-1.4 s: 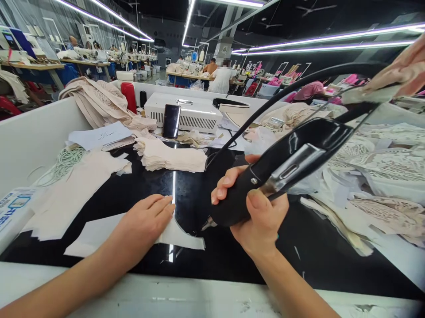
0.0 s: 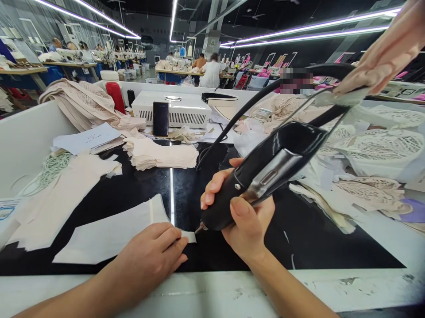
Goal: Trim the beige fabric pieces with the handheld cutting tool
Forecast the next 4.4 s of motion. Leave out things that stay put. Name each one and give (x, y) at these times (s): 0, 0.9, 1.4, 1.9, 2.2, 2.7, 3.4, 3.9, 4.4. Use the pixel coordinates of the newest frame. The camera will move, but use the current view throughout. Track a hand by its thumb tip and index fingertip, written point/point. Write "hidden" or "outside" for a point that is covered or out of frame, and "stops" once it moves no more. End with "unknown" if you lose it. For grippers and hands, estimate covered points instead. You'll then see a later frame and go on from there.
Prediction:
black handheld cutting tool: (264, 175) (264, 175) (263, 181) (267, 184) (274, 186) (256, 169) (237, 170) (246, 172) (243, 182)
left hand: (189, 253)/(188, 242) (189, 253)/(187, 244) (187, 251)/(188, 242) (181, 246)/(184, 243) (172, 250)/(176, 249) (174, 250)/(180, 243) stops
right hand: (229, 196)/(232, 166) (233, 194)/(235, 166) (229, 202)/(233, 171) (231, 209)/(236, 173) (232, 212)/(237, 176) (221, 190)/(227, 163) (204, 188)/(215, 164) (213, 187)/(223, 164) (208, 204)/(216, 175)

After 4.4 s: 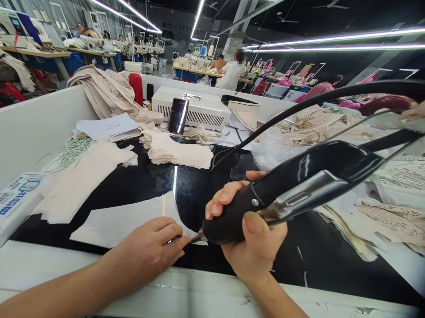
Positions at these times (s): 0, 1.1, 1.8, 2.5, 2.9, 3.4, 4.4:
black handheld cutting tool: (288, 192) (314, 196) (299, 187) (265, 172) (251, 167) (243, 168) (239, 178)
beige fabric piece: (130, 222) (130, 222) (147, 218) (158, 243) (154, 240) (155, 239) (149, 244)
left hand: (184, 248)/(191, 240) (184, 248)/(189, 242) (167, 231)/(178, 226) (183, 216)/(195, 209) (178, 230)/(185, 214) (177, 228)/(180, 217) (176, 230)/(195, 206)
right hand: (245, 208)/(249, 179) (261, 211)/(266, 179) (257, 193)/(267, 174) (237, 173)/(247, 172) (225, 170)/(235, 166) (219, 172)/(231, 167) (210, 187)/(222, 177)

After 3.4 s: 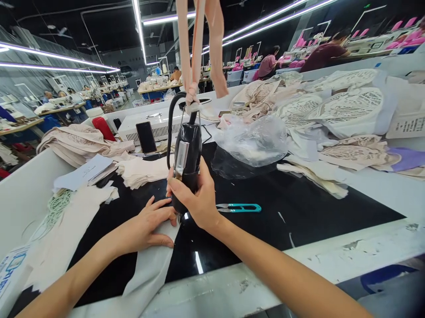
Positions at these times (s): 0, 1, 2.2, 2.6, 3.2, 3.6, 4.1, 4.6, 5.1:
black handheld cutting tool: (186, 168) (181, 179) (194, 172) (206, 176) (197, 169) (174, 151) (169, 153) (176, 155) (176, 159)
beige fabric piece: (153, 263) (149, 270) (146, 256) (153, 256) (155, 262) stops
left hand: (173, 242)/(173, 230) (173, 245)/(184, 213) (155, 222)/(166, 218) (164, 218)/(171, 216) (161, 224)/(170, 220) (163, 224)/(170, 220) (163, 225)/(171, 220) (161, 225)/(170, 222) (162, 227)/(170, 224)
right hand: (166, 179)/(179, 171) (158, 196)/(171, 182) (164, 191)/(176, 173) (178, 195)/(189, 174) (177, 186)/(186, 161) (152, 162)/(169, 150) (149, 166)/(164, 152) (155, 166)/(169, 152) (157, 171)/(168, 157)

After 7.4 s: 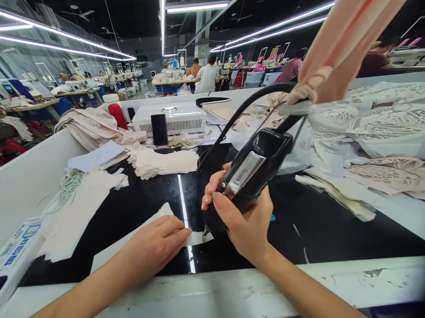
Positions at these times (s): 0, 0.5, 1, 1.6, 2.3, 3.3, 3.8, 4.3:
black handheld cutting tool: (246, 180) (243, 177) (219, 174) (228, 165) (263, 127) stops
beige fabric piece: (143, 238) (140, 240) (138, 240) (150, 242) (161, 223) (165, 160) stops
left hand: (185, 242)/(191, 236) (183, 246)/(190, 242) (182, 243)/(189, 244) (181, 229)/(187, 231) (171, 175)/(173, 178) (150, 154)/(147, 151) (106, 167)/(103, 163) (108, 176)/(104, 173)
right hand: (206, 190)/(226, 176) (201, 186)/(222, 172) (190, 182)/(208, 171) (195, 174)/(214, 163) unknown

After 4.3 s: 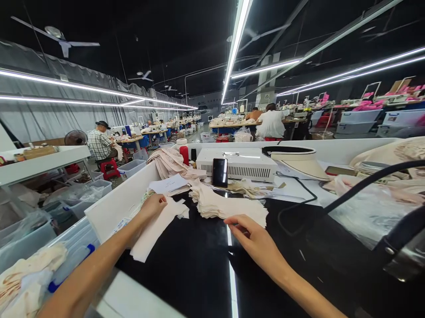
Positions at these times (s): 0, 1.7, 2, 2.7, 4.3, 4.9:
black handheld cutting tool: (400, 258) (400, 258) (400, 258) (400, 258) (400, 258) (336, 224)
beige fabric piece: (156, 225) (196, 262) (213, 249) (223, 258) (197, 265) (202, 275)
left hand: (168, 203)/(165, 199) (213, 236)/(210, 246) (222, 249)/(222, 254) (246, 315)/(237, 302) (224, 316)/(236, 312) outside

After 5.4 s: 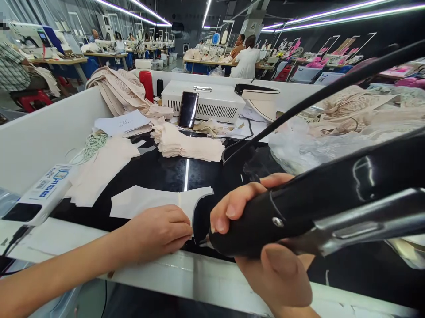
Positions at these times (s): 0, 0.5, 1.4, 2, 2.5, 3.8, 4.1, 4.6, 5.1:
black handheld cutting tool: (325, 208) (298, 197) (293, 198) (290, 201) (292, 200) (296, 191) (300, 192) (341, 202) (332, 174)
beige fabric piece: (161, 202) (162, 201) (162, 199) (160, 199) (159, 199) (160, 199) (161, 199) (162, 211) (151, 218)
left hand: (191, 235)/(191, 241) (189, 233)/(191, 240) (189, 226)/(197, 234) (184, 228)/(192, 236) (184, 227)/(191, 235) (183, 228)/(194, 234) (179, 226)/(194, 229) (176, 241)/(193, 251) (205, 235)/(213, 232)
right hand: (265, 237)/(265, 186) (241, 217)/(255, 181) (241, 223)/(254, 183) (240, 218)/(254, 180) (240, 217)/(255, 178) (237, 207)/(252, 177) (236, 213)/(254, 178) (261, 221)/(274, 179) (278, 178)/(289, 168)

